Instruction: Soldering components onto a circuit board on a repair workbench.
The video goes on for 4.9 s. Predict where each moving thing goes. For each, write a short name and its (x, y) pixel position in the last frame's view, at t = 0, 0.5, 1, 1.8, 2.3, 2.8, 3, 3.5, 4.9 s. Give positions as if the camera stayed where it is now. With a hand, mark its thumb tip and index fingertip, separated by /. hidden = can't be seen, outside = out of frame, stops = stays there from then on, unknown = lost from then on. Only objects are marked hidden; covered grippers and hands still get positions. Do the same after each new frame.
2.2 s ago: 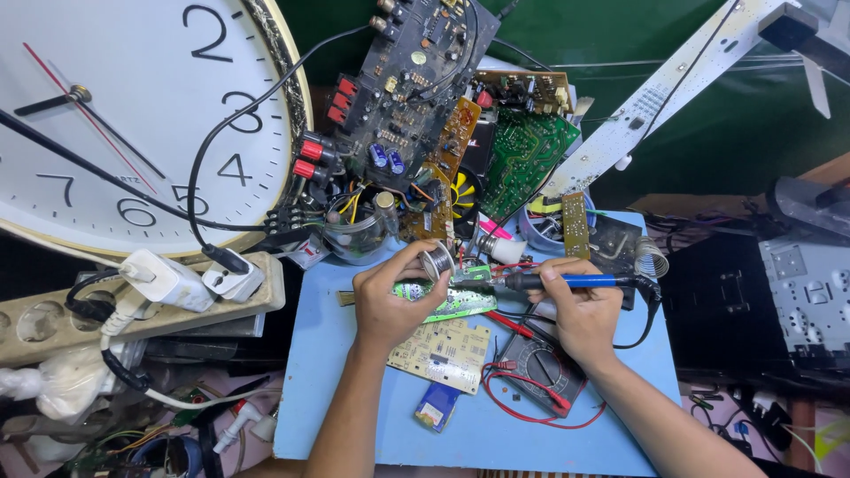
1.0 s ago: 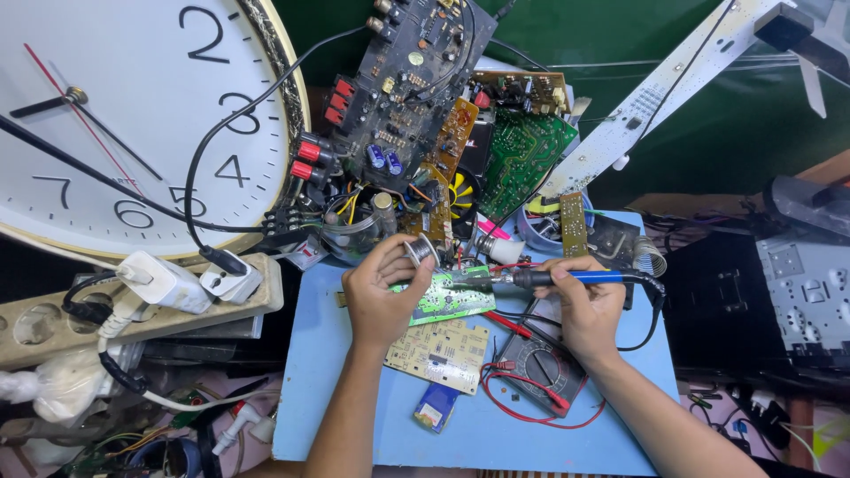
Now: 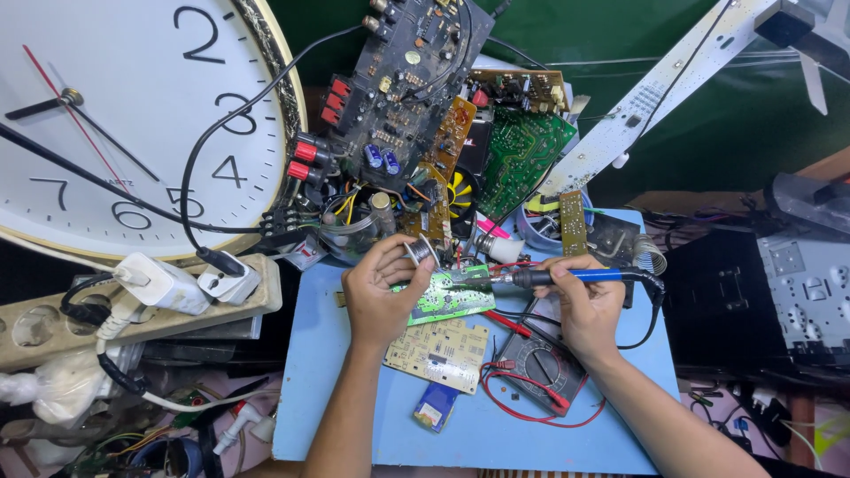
right hand: (556, 264)/(550, 269) (553, 264)/(548, 272) (550, 264)/(544, 270) (550, 265)/(544, 272) (551, 265)/(546, 274) (543, 266)/(543, 267) (540, 269)/(544, 265) (537, 272)/(544, 267) (534, 278)/(543, 272)

